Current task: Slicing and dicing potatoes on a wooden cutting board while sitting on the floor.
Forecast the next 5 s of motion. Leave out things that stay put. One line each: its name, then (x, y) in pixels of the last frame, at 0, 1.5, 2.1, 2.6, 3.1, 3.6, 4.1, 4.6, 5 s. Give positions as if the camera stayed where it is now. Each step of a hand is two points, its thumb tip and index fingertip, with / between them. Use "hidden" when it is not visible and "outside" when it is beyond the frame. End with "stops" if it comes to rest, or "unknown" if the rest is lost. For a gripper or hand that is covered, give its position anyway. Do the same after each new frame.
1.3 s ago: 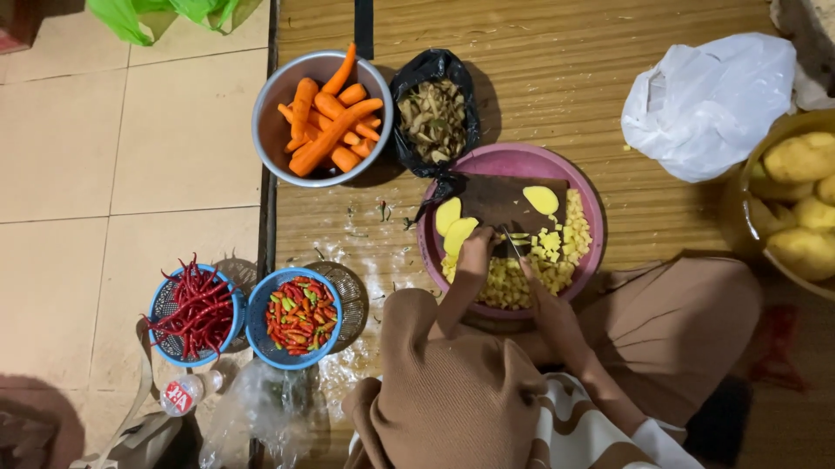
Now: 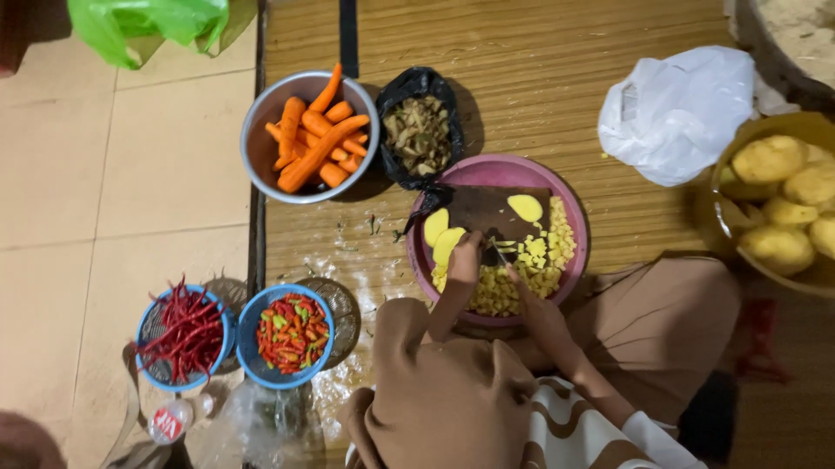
kitchen knife: (502, 258) (545, 274) (511, 270) (506, 262) (501, 263) (499, 262) (567, 266) (591, 264) (588, 265)
bunch of cut potato strips: (504, 246) (515, 254) (491, 257) (493, 254) (494, 252) (495, 249) (530, 250) hidden hidden
left hand: (478, 248)/(482, 245) (506, 258)/(499, 248) (486, 264)/(483, 243) (484, 255)/(483, 254) (480, 258)/(481, 253) (478, 264)/(480, 253) (521, 263)/(515, 237) (524, 291)/(539, 268) (518, 219)/(536, 205)
right hand: (522, 301)/(509, 265) (560, 323)/(554, 304) (531, 321)/(525, 286) (524, 317)/(514, 282) (522, 314)/(495, 286) (516, 310)/(513, 278) (577, 322)/(579, 291) (593, 315)/(597, 286) (588, 312)/(594, 283)

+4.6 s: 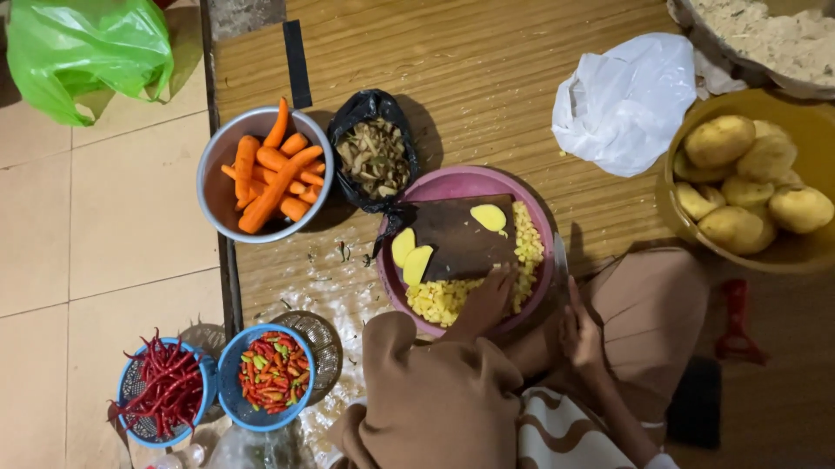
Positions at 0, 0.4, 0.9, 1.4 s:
kitchen knife: (561, 261) (556, 262) (560, 263) (546, 269)
left hand: (503, 294)/(514, 270) (488, 225)/(503, 210) (494, 272)/(507, 260) (501, 248)/(501, 243)
right hand: (569, 310)/(570, 281) (562, 307)/(564, 278) (567, 308)/(575, 281) (555, 313)/(553, 285)

